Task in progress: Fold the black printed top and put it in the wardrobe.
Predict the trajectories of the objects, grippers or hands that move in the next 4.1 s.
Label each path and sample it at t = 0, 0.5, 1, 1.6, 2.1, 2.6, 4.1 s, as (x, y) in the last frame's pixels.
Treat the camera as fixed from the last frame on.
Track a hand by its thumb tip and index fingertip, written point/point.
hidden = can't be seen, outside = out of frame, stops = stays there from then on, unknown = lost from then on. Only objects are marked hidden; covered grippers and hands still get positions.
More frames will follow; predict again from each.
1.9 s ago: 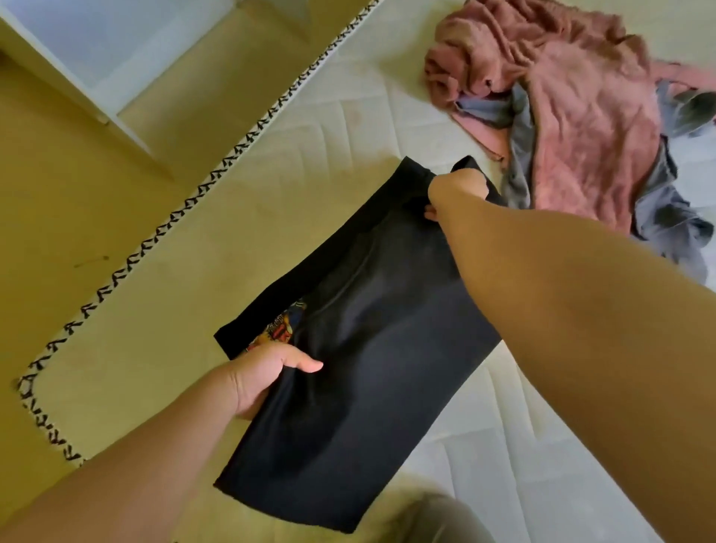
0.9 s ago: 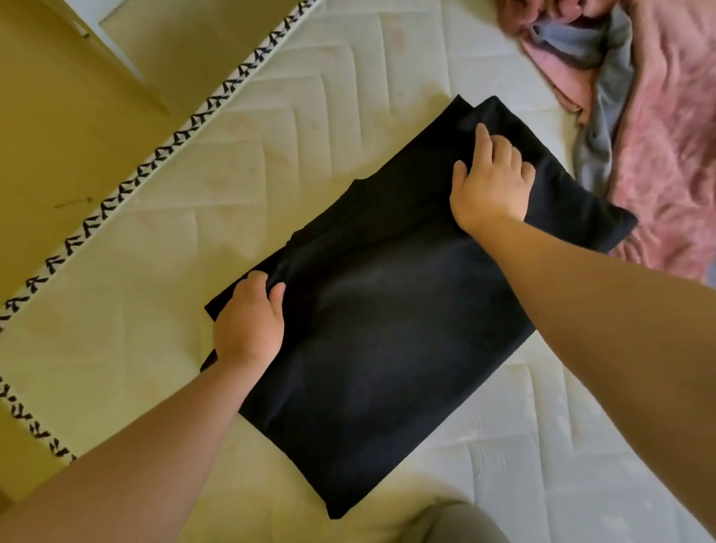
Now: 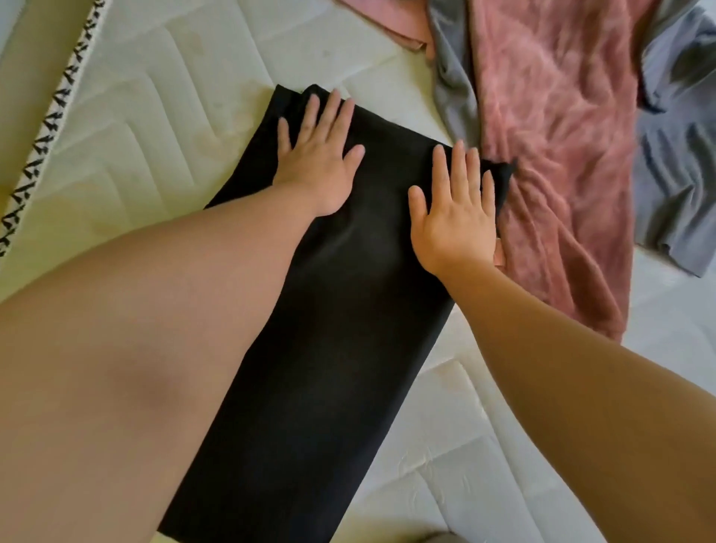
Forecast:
black printed top: (341, 308) (335, 311) (319, 310) (317, 269) (266, 374) (224, 439) (212, 410)
left hand: (356, 147)/(345, 102) (362, 121)/(366, 105) (331, 95)/(347, 102) (349, 296)/(298, 263) (257, 289)/(252, 269) (3, 456)/(116, 416) (184, 377)/(156, 337)
right hand: (418, 189)/(445, 151) (430, 189)/(463, 145) (426, 147)/(465, 135) (379, 133)/(413, 128) (257, 347)/(258, 303) outside/(124, 500) (220, 438)/(227, 378)

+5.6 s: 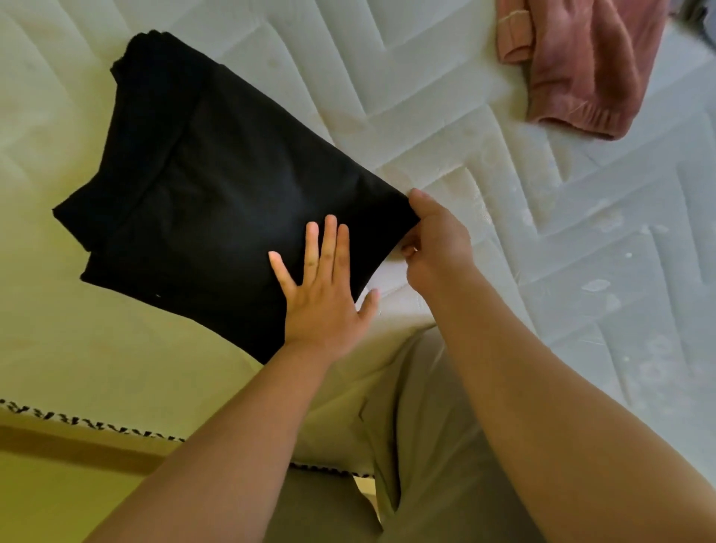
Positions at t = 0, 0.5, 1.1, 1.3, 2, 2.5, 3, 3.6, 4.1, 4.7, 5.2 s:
black printed top: (229, 190) (263, 218) (309, 177) (307, 175) (248, 189) (225, 193) (228, 194) (219, 210) outside hidden hidden
left hand: (371, 284)/(339, 229) (264, 116)/(233, 69) (354, 154)/(319, 102) (343, 157)/(314, 105) (242, 150)/(266, 153) (147, 89)/(165, 102) (129, 104)/(118, 121) (112, 98)/(161, 169) outside unknown
right hand: (412, 197)/(408, 202) (356, 225)/(345, 252) (428, 167)/(431, 192) (374, 193)/(388, 190) (248, 251)/(246, 153) (194, 254)/(190, 172) (206, 327)/(204, 303) (199, 326)/(209, 311) (25, 469)/(41, 522) unknown

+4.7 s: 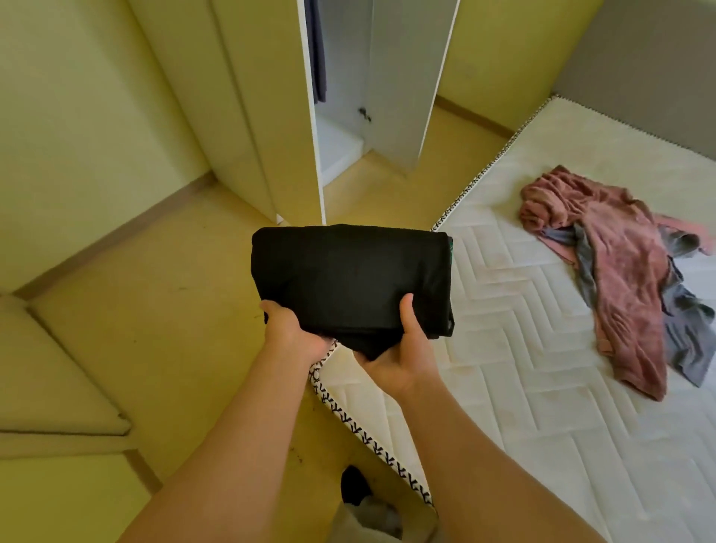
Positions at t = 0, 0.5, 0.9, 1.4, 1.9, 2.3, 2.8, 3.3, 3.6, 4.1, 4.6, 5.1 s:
black printed top: (352, 286) (291, 207) (263, 62) outside outside outside outside outside outside outside outside outside
left hand: (269, 300)/(302, 294) (178, 193)/(228, 220) (161, 23)/(190, 39) outside outside outside outside outside outside outside outside outside
right hand: (399, 292)/(375, 301) (337, 218)/(331, 223) (308, 79)/(310, 102) outside/(397, 3) outside outside outside outside outside outside outside outside

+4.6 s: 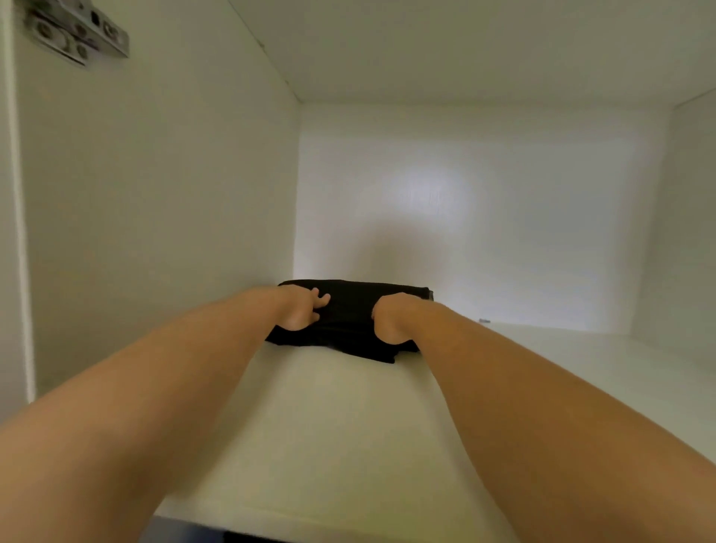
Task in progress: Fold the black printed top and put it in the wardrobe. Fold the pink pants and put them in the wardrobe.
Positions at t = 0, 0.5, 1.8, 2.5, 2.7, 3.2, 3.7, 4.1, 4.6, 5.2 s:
black printed top: (350, 317) (345, 302) hidden hidden hidden hidden hidden hidden hidden hidden
right hand: (389, 330)/(384, 329) (375, 317)/(373, 314) unknown

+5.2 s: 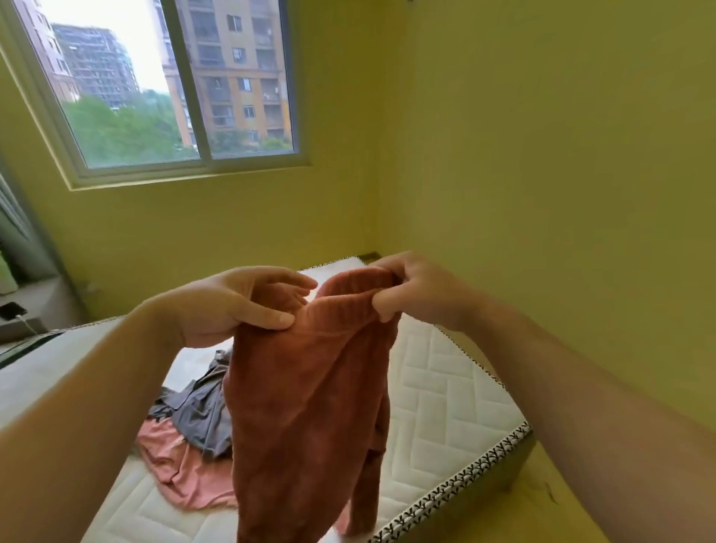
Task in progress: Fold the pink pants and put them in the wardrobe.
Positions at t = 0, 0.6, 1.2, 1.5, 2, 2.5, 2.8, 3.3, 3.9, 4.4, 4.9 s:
pink velour pants: (313, 403) (423, 404) (437, 415) (448, 420) (445, 409) (464, 405) (484, 398) (485, 384) (542, 328) (572, 234) (443, 294)
left hand: (288, 331)/(313, 294) (375, 340)/(423, 247) (412, 337)/(444, 299) (417, 352)/(431, 331) (430, 334)/(443, 323) (458, 290)/(445, 283) (488, 267)/(490, 256) (475, 256)/(469, 253) (563, 199)/(571, 197) (573, 148)/(578, 135) (426, 279)/(430, 267)
right hand: (381, 315)/(373, 310) (454, 297)/(457, 298) (515, 329)/(532, 330) (522, 333)/(538, 341) (540, 321)/(528, 320) (568, 320)/(559, 315) (548, 317)/(555, 306) (547, 302)/(545, 288) (600, 219)/(601, 208) (607, 161)/(619, 158) (455, 300)/(461, 293)

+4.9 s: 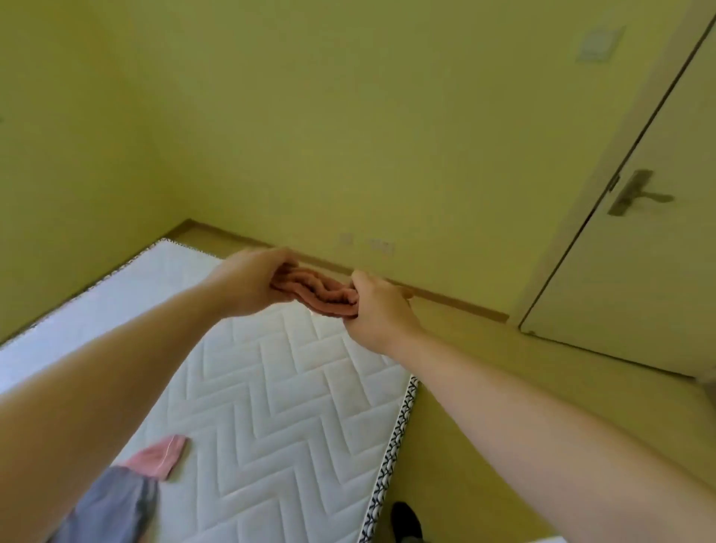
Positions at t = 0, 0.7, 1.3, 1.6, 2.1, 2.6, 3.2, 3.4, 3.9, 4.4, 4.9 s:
pink velour pants: (317, 291) (275, 511) outside (284, 509) (312, 455) (323, 439) (329, 440) (329, 441) (339, 441) (339, 431) (351, 429)
left hand: (295, 295)/(291, 274) outside outside outside (342, 486)/(339, 484) (339, 489)/(337, 485) (348, 487)/(353, 485) (366, 478)/(354, 485) (344, 357)/(337, 355) (354, 357)/(350, 356) (354, 381)/(349, 378)
right hand: (350, 312)/(354, 300) outside outside (324, 512)/(326, 519) (368, 368)/(370, 366) (360, 360)/(360, 362) (367, 363)/(369, 357) (369, 363)/(371, 359) (359, 364)/(368, 361) (372, 367)/(378, 362) (351, 357)/(365, 357)

